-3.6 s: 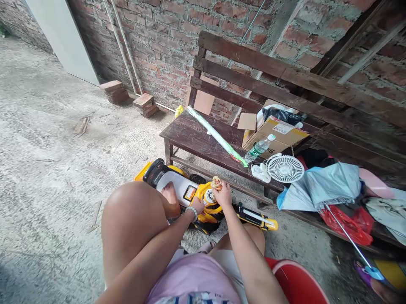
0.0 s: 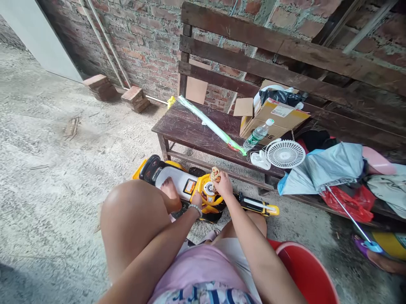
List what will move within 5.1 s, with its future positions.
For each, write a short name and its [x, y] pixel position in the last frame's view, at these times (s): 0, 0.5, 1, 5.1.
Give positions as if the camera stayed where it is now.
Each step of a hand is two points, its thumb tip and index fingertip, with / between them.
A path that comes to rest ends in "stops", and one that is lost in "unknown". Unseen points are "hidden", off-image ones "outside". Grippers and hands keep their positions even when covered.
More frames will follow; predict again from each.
yellow and orange patterned cloth: [215, 175] [214, 199] [215, 204] [221, 183]
right hand: [214, 181]/[218, 172] [214, 207]/[217, 196] [215, 208]/[217, 197] [219, 190]/[221, 180]

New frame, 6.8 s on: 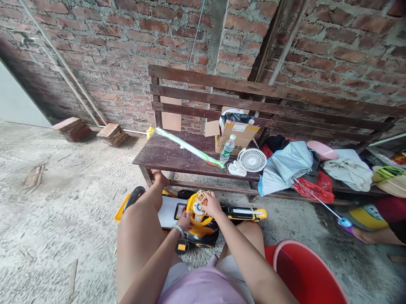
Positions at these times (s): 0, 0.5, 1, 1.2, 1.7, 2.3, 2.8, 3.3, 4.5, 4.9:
yellow and orange patterned cloth: [202, 198] [198, 226] [196, 227] [202, 224] [201, 197] [207, 200] [199, 229] [203, 231] [227, 204] [250, 211]
right hand: [203, 204]/[203, 192] [201, 234]/[203, 220] [201, 241]/[195, 220] [207, 238]/[203, 216] [203, 205]/[194, 194] [206, 206]/[210, 194] [199, 238]/[200, 220] [204, 246]/[203, 222] [226, 204]/[227, 199] [251, 212]/[252, 207]

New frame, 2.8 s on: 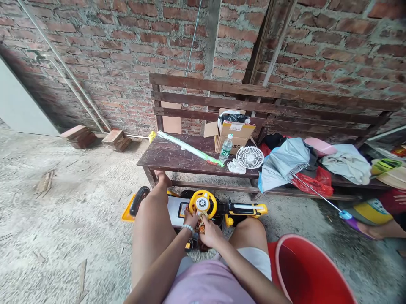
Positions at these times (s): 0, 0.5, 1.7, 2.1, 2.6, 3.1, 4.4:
yellow and orange patterned cloth: [202, 225] [205, 227] [227, 201] [250, 208] [235, 208] [242, 208] hidden
left hand: [197, 209]/[191, 207] [196, 229]/[194, 206] [198, 232]/[201, 213] [201, 231]/[202, 215] [202, 226]/[202, 213] [207, 230]/[209, 216] [210, 226]/[211, 214]
right hand: [202, 233]/[202, 217] [207, 241]/[205, 219] [226, 201]/[228, 196] [251, 208]/[252, 203] [236, 214]/[234, 204] [243, 213]/[241, 205] unknown

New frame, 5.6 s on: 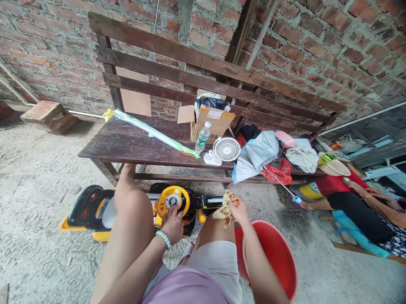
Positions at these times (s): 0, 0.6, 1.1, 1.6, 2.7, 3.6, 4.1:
yellow and orange patterned cloth: [226, 208] [220, 202] [218, 199] [214, 202] [207, 201] [230, 210] hidden
right hand: [230, 202]/[229, 196] [213, 197]/[218, 197] [217, 193]/[220, 194] [207, 194]/[211, 196] [208, 202]/[208, 199] [232, 204]/[233, 203] unknown

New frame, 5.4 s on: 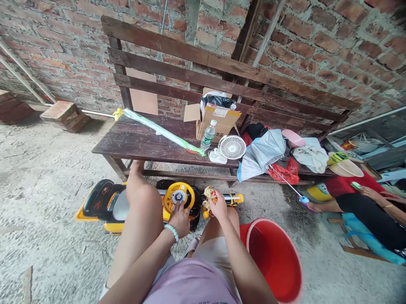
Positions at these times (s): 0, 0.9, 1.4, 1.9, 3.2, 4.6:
yellow and orange patterned cloth: [210, 197] [217, 212] [196, 188] [207, 201] [183, 192] [187, 207]
left hand: [188, 222]/[189, 208] [187, 223]/[188, 210] [188, 224]/[189, 209] [185, 223]/[187, 210] [180, 233]/[185, 210] [171, 201]/[170, 194]
right hand: [210, 198]/[209, 190] [222, 216]/[217, 207] [199, 199]/[194, 188] [188, 210]/[187, 203] [187, 198]/[184, 184] [189, 220]/[180, 214]

